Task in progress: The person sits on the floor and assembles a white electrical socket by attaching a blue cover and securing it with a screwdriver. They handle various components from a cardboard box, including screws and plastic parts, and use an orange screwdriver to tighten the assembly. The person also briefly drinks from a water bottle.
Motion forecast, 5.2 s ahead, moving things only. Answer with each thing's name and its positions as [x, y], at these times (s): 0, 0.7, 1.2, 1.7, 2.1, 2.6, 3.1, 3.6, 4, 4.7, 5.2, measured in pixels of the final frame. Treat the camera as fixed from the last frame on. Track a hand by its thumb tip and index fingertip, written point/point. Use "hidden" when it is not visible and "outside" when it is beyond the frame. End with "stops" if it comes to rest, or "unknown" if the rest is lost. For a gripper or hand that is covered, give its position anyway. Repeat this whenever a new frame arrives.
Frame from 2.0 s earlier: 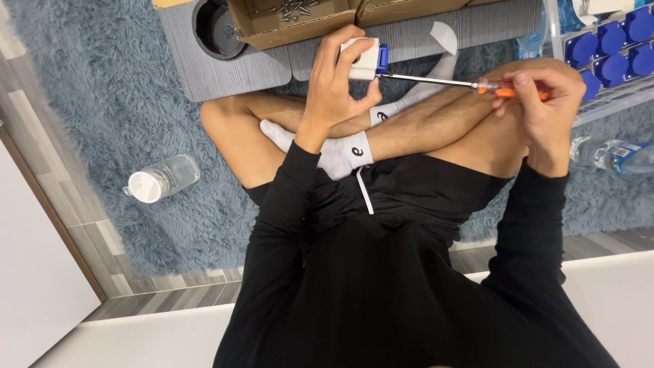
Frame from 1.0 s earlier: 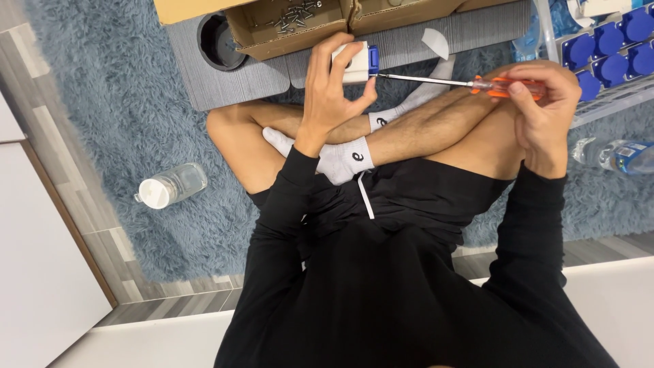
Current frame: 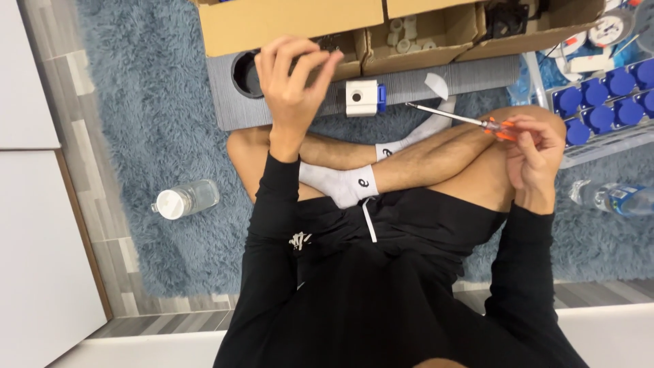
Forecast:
orange-handled screwdriver: [474, 122] [476, 119] [477, 118] [467, 119] [462, 118] [460, 117] stops
left hand: [340, 52]/[327, 60] [379, 107]/[369, 76] [372, 117]/[372, 100] [385, 121]/[372, 97] [388, 123]/[372, 98] [386, 122]/[379, 95] [385, 119]/[378, 92] [375, 112]/[376, 92] [372, 110]/[375, 92] stops
right hand: [522, 132]/[519, 124] [527, 123]/[526, 119] [534, 119]/[528, 117] [520, 117]/[518, 114] [512, 112]/[509, 113] [496, 114]/[499, 115] [495, 109]/[482, 112] [482, 127]/[490, 114] [485, 117]/[481, 112] stops

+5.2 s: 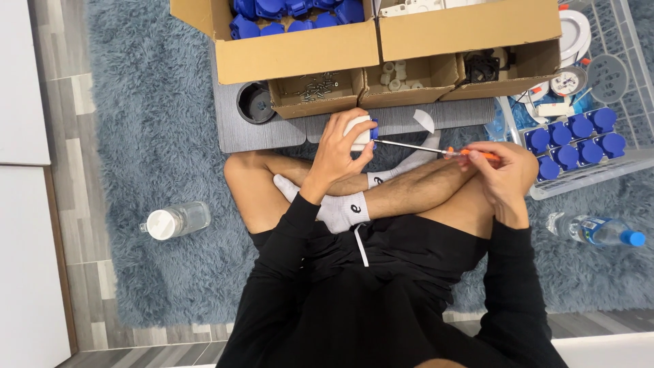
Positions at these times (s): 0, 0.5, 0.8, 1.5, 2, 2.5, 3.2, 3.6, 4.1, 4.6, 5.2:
orange-handled screwdriver: [445, 151] [445, 151] [445, 149] [444, 158] [444, 159] [439, 157] [445, 155] [452, 154] [462, 152] [455, 148] [454, 154]
left hand: [371, 141]/[374, 125] [370, 141]/[373, 124] [369, 142]/[374, 125] [368, 150]/[375, 132] [368, 151]/[374, 134] [366, 151]/[370, 134] [371, 147]/[371, 132] [375, 142]/[376, 139] [341, 106]/[331, 106] [377, 149]/[363, 122] [374, 145]/[366, 127]
right hand: [469, 152]/[468, 147] [472, 148]/[468, 145] [471, 157]/[472, 146] [479, 148]/[469, 152] [473, 163]/[473, 155] [465, 158]/[463, 150] [467, 165]/[474, 162] [475, 168]/[484, 166] [492, 166]/[498, 164] [493, 160]/[499, 153] [503, 157]/[503, 154]

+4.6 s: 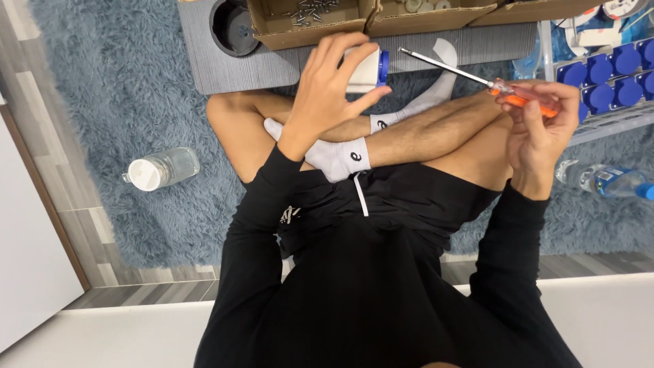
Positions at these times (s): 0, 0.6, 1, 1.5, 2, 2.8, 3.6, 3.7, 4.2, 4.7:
orange-handled screwdriver: [484, 83] [482, 91] [472, 91] [469, 93] [467, 92] [463, 94] [459, 99] stops
left hand: [389, 85]/[374, 47] [385, 79]/[377, 54] [381, 80]/[377, 69] [378, 83]/[380, 71] [376, 83]/[385, 70] [376, 83]/[386, 71] [373, 85]/[385, 73] stops
right hand: [530, 100]/[539, 90] [543, 96]/[543, 92] [531, 96]/[531, 92] [527, 92]/[525, 88] [503, 98]/[513, 91] [495, 103]/[502, 94] [501, 88]/[490, 92] [495, 95]/[494, 92] [498, 89]/[492, 89] [507, 86]/[493, 86]

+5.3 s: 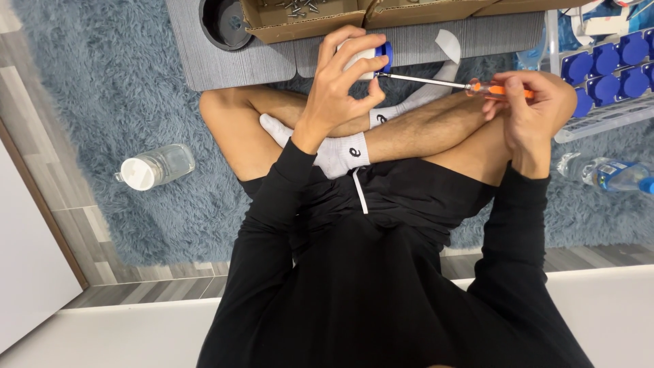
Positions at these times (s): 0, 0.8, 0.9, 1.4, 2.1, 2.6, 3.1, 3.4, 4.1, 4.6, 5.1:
orange-handled screwdriver: [463, 86] [473, 84] [474, 84] [482, 85] [484, 77] [482, 81] [476, 87] [471, 87] [466, 87] stops
left hand: [373, 74]/[384, 64] [382, 71]/[383, 62] [383, 71]/[385, 59] [381, 62]/[379, 56] [388, 76]/[369, 45] [383, 79]/[370, 37] [374, 77]/[371, 67] [379, 83]/[378, 64] stops
right hand: [511, 76]/[497, 79] [509, 99]/[516, 90] [511, 100]/[518, 91] [520, 101]/[528, 91] [527, 96]/[535, 85] [546, 89]/[542, 82] [537, 90]/[531, 83] [530, 88]/[527, 82] [525, 74]/[510, 84] [505, 87]/[500, 82] [498, 92]/[505, 85]

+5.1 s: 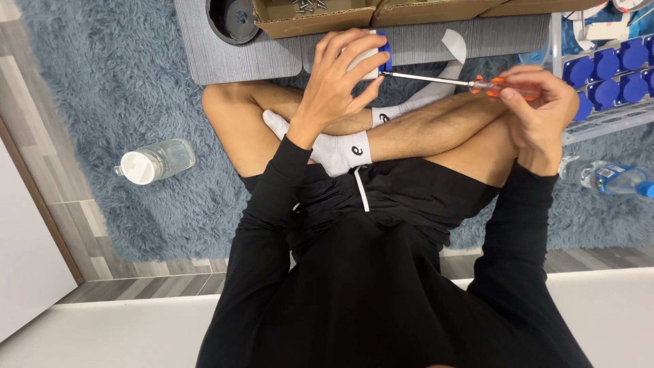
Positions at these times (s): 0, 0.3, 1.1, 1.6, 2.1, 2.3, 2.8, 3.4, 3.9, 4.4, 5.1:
orange-handled screwdriver: [467, 84] [464, 84] [465, 82] [465, 84] [465, 83] [466, 83] [465, 83] [464, 81] [466, 85] [476, 84] [484, 52]
left hand: [381, 74]/[386, 58] [381, 73]/[385, 58] [380, 73]/[384, 59] [380, 74]/[385, 58] [381, 73]/[385, 58] [379, 73]/[385, 58] [378, 74]/[385, 58] [376, 73]/[383, 59] [378, 72]/[380, 60] [389, 67]/[390, 65] [367, 55]/[350, 46]
right hand: [500, 87]/[508, 80] [513, 71]/[494, 79] [501, 81]/[503, 76] [505, 73]/[499, 78] [513, 68]/[497, 74] [506, 77]/[503, 75] [508, 74]/[498, 76] [493, 94]/[504, 82] [491, 100]/[503, 96] [505, 96]/[516, 92] [514, 58]/[526, 50]

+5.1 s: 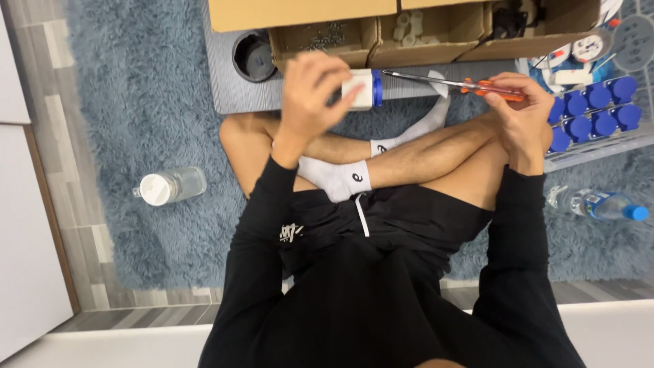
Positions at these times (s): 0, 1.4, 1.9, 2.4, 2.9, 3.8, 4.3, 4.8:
orange-handled screwdriver: [459, 85] [446, 83] [441, 77] [441, 77] [441, 77] [441, 77] [441, 77] [430, 79]
blue socket cover with black insert: [377, 89] [362, 93] [360, 91] [372, 140] [369, 157] [338, 148] [327, 143] [326, 141]
left hand: [362, 85]/[348, 78] [378, 109]/[372, 80] [381, 112]/[367, 81] [384, 164]/[373, 135] [379, 178]/[365, 150] [347, 165]/[330, 140] [320, 148]/[324, 130] [308, 131]/[327, 122]
right hand: [486, 91]/[495, 85] [463, 91]/[483, 74] [408, 119]/[416, 108] [385, 124]/[378, 113] [387, 144]/[382, 142] unknown

